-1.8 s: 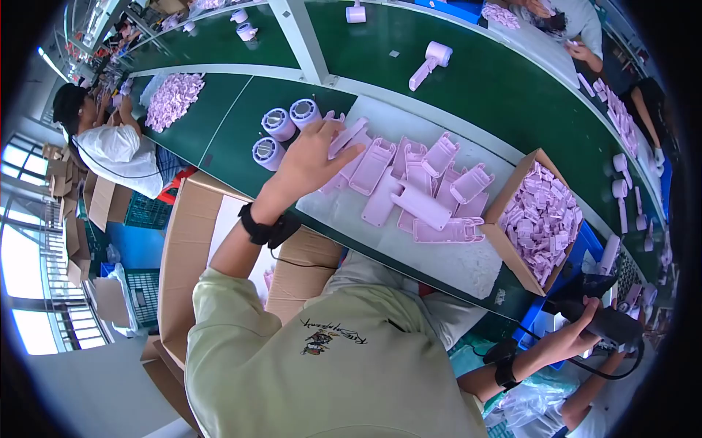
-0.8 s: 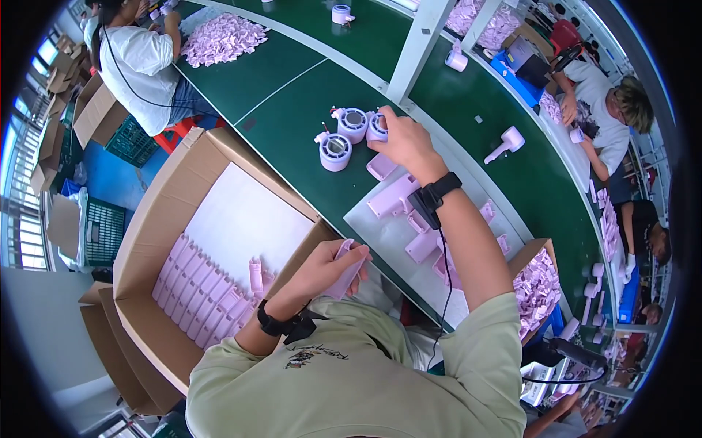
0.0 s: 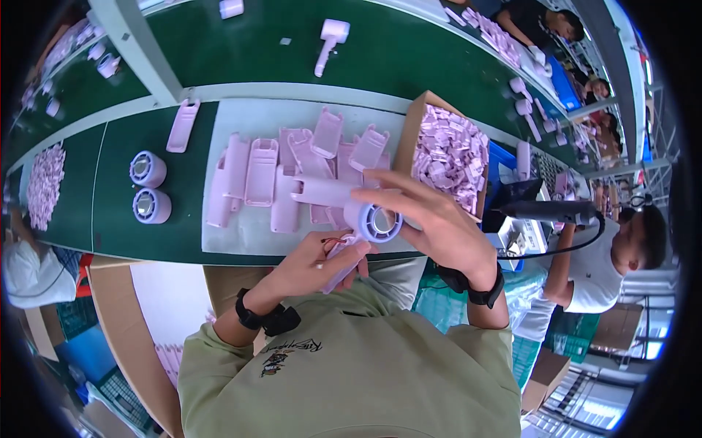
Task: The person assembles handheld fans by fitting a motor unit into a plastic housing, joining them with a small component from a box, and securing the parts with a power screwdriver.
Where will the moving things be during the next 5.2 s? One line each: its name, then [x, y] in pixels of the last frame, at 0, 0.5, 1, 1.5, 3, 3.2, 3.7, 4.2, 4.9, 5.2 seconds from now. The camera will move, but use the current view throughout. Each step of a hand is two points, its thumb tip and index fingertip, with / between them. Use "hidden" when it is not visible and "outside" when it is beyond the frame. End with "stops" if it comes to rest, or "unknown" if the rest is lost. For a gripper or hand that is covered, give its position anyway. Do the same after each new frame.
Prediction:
black power screwdriver: [548, 210] [548, 210] [548, 210] [548, 210] [565, 292] [571, 288] [566, 299] [552, 288] [567, 297] [580, 301]
round lilac fan motor unit: [374, 218] [370, 194] [380, 174] [405, 190] [456, 219] [457, 223] [464, 225] [472, 225] [464, 207] [534, 185]
pink plastic handle housing: [342, 263] [386, 260] [395, 250] [444, 252] [472, 265] [469, 267] [467, 271] [463, 274] [485, 256] [604, 250]
small pink plastic connector: hidden hidden [385, 219] [397, 230] [428, 249] [430, 252] [437, 252] [447, 252] [430, 238] [473, 205]
left hand: [371, 252]/[374, 255] [317, 219]/[391, 220] [375, 234]/[392, 205] [401, 234]/[411, 210] [432, 232]/[437, 249] [435, 237]/[437, 253] [439, 241]/[442, 257] [447, 238]/[452, 255] [431, 226]/[434, 239] [483, 199]/[471, 195]
right hand: [404, 214]/[378, 183] [432, 157]/[433, 144] [411, 248]/[412, 231] [410, 247]/[418, 235] [558, 269]/[563, 265] [569, 270]/[576, 268] [567, 287]/[573, 283] [548, 290]/[569, 286] [574, 302]/[584, 296] [579, 281]/[586, 282]

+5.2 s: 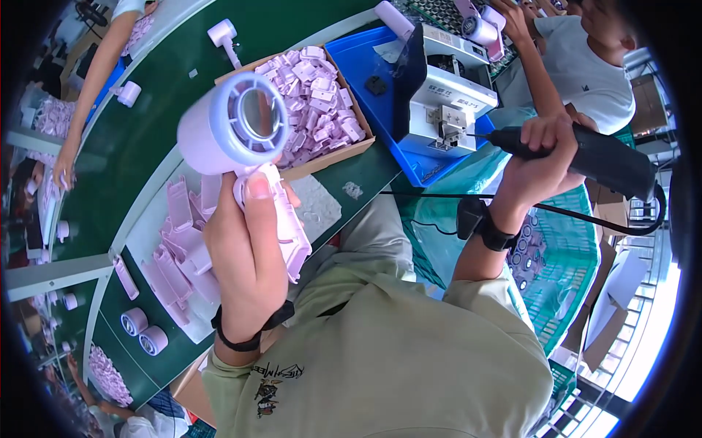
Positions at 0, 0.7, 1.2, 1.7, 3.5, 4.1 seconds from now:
black power screwdriver: [581, 155] [548, 191] [451, 261] [446, 251] [362, 65] [362, 65]
round lilac fan motor unit: [236, 124] [317, 169] [314, 185] [318, 185] [150, 73] [150, 73]
pink plastic handle housing: [283, 227] [339, 248] [340, 261] [342, 262] [131, 83] [131, 83]
pink plastic handle housing: [212, 250] [212, 250] [212, 250] [212, 250] [217, 244] [208, 377]
small pink plastic connector: [267, 184] [332, 208] [340, 217] [345, 217] hidden hidden
left hand: [254, 179]/[272, 166] [311, 200]/[343, 202] [321, 211]/[356, 211] [326, 211]/[356, 211] [203, 277]/[194, 281] [186, 383]/[183, 371]
right hand: [562, 115]/[576, 109] [539, 165]/[544, 145] [463, 241]/[483, 218] [449, 232]/[469, 205] [226, 248]/[201, 233] [150, 346]/[140, 329]

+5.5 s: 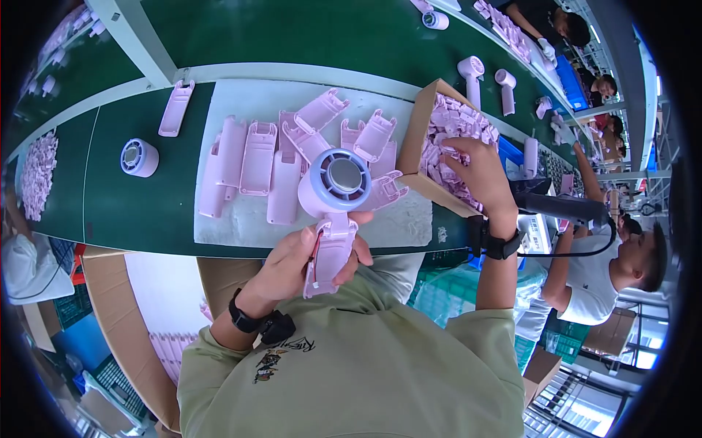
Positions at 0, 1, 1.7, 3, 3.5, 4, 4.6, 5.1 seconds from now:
black power screwdriver: [559, 207] [559, 207] [571, 210] [574, 277] [576, 273] [561, 306] [556, 295] [555, 305]
round lilac fan motor unit: [336, 183] [375, 211] [411, 195] [472, 240] [478, 241] [489, 235] [486, 234] [504, 224]
pink plastic handle housing: [329, 258] [398, 258] [416, 272] [442, 287] [447, 286] [459, 281] [458, 284] [470, 272]
small pink plastic connector: hidden hidden [392, 239] [434, 264] [439, 265] [453, 260] [453, 258] [455, 247]
left hand: [307, 225]/[367, 215] [376, 248]/[395, 222] [386, 218]/[403, 231] [441, 250]/[438, 270] [446, 252]/[442, 272] [457, 245]/[455, 264] [456, 244]/[458, 261] [461, 224]/[451, 243]
right hand: [449, 155]/[449, 144] [397, 247]/[407, 227] [546, 197]/[561, 202] [561, 251]/[569, 254] [565, 253]/[568, 256] [559, 294]/[568, 290] [534, 281]/[553, 281] [566, 305]/[578, 298]

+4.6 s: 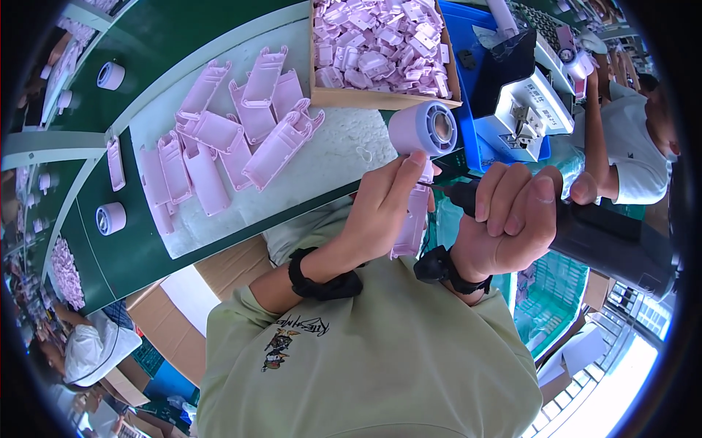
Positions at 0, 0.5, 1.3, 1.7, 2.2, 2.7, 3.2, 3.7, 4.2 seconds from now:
black power screwdriver: [576, 228] [584, 237] [571, 113] [563, 93] [530, 15] stops
round lilac fan motor unit: [423, 130] [412, 104] outside stops
round lilac fan motor unit: [111, 218] [111, 218] [111, 218] [111, 218] [149, 209] [333, 140] [332, 178] [219, 147] [255, 135]
pink plastic handle housing: [411, 219] [379, 210] [197, 16] stops
pink plastic handle housing: [115, 164] [115, 164] [113, 176] [92, 232] [133, 246] [265, 215] [306, 246] [232, 239] [286, 230]
small pink plastic connector: [424, 174] [403, 163] hidden hidden hidden hidden hidden hidden hidden
left hand: [415, 155]/[438, 174] [388, 129]/[404, 156] [123, 126]/[114, 134] [101, 205]/[99, 194] [168, 222]/[124, 195] [310, 200]/[275, 173] [341, 225]/[349, 226] [184, 202]/[268, 147] [277, 220]/[300, 159]
right hand: [540, 188]/[578, 181] [610, 224]/[629, 208] [539, 95]/[541, 86] [531, 83]/[541, 71] [383, 172]/[444, 103] [325, 183]/[342, 111] [345, 187]/[326, 145] [379, 62]/[369, 44] [336, 152]/[316, 102]

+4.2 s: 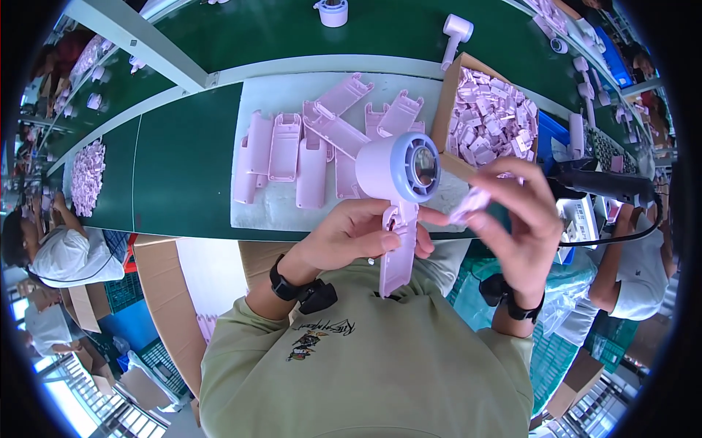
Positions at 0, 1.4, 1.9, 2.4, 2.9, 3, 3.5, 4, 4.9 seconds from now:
black power screwdriver: [603, 184] [603, 184] [605, 207] [605, 234] [612, 160] [612, 160] [612, 160] [612, 160] [590, 281]
round lilac fan motor unit: [399, 168] [386, 164] [402, 155] [442, 156] [437, 155] [435, 154] [429, 159] [440, 159] [470, 178]
pink plastic handle housing: [397, 252] [412, 245] [430, 255] [471, 244] [477, 229] [473, 228] [461, 227] [469, 256] [476, 253]
small pink plastic connector: [469, 205] hidden [411, 204] [440, 204] [447, 202] [444, 200] [436, 203] [437, 210] [461, 220]
left hand: [396, 241]/[424, 203] [416, 201]/[443, 187] [410, 193]/[443, 197] [447, 179]/[468, 206] [451, 177]/[466, 195] [447, 176]/[461, 193] [438, 179]/[449, 193] [446, 207]/[482, 182] [473, 217]/[497, 208]
right hand: [465, 212]/[474, 175] [416, 210]/[393, 242] [601, 187]/[614, 193] [587, 207]/[595, 205] [426, 245]/[450, 228] [428, 244]/[447, 226] [444, 249]/[442, 230] [579, 213]/[625, 247] [605, 312]/[614, 287]

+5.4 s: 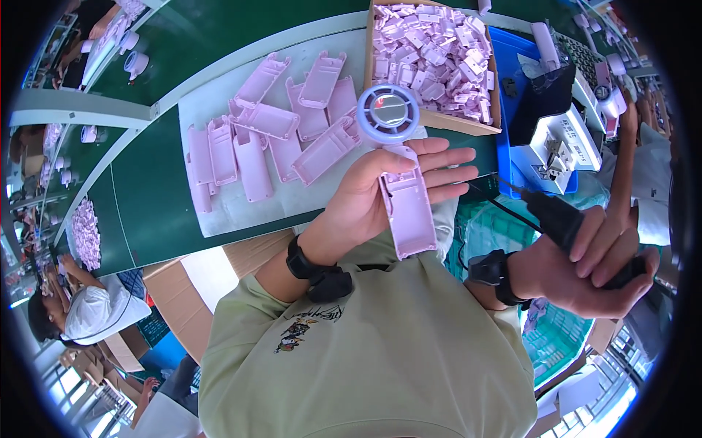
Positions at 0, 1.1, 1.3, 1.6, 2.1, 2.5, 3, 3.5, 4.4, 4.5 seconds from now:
black power screwdriver: [592, 246] [601, 268] [587, 274] [579, 277] [583, 256] [637, 256] [607, 173] [580, 78] stops
round lilac fan motor unit: [387, 115] [456, 157] [445, 162] [442, 164] [432, 141] outside outside stops
round lilac fan motor unit: [136, 62] [136, 62] [136, 62] [136, 62] [136, 62] [136, 62] [136, 62] [136, 62] [155, 45] [147, 51]
pink plastic handle housing: [408, 209] [444, 232] [439, 239] [436, 240] [433, 229] [284, 19] outside stops
pink plastic handle housing: [321, 80] [321, 80] [321, 80] [321, 80] [321, 80] [321, 80] [321, 80] [306, 59] [181, 231] [172, 226]
small pink plastic connector: [400, 168] [431, 194] [429, 195] [430, 197] [425, 186] hidden hidden hidden hidden hidden
left hand: [404, 163]/[447, 147] [445, 189]/[468, 182] [445, 190]/[467, 185] [448, 187]/[469, 187] [442, 171]/[464, 170] [318, 1]/[313, 14] [316, 41]/[288, 40] [306, 74]/[301, 66] [199, 223]/[161, 199] [192, 216]/[143, 197]
right hand: [644, 295]/[645, 260] [612, 286]/[613, 259] [602, 277]/[601, 248] [594, 267]/[594, 242] [609, 274]/[609, 235] [607, 230]/[602, 209] [573, 144]/[573, 131] [568, 163]/[603, 164] [178, 30]/[176, 7] [167, 37]/[165, 12]

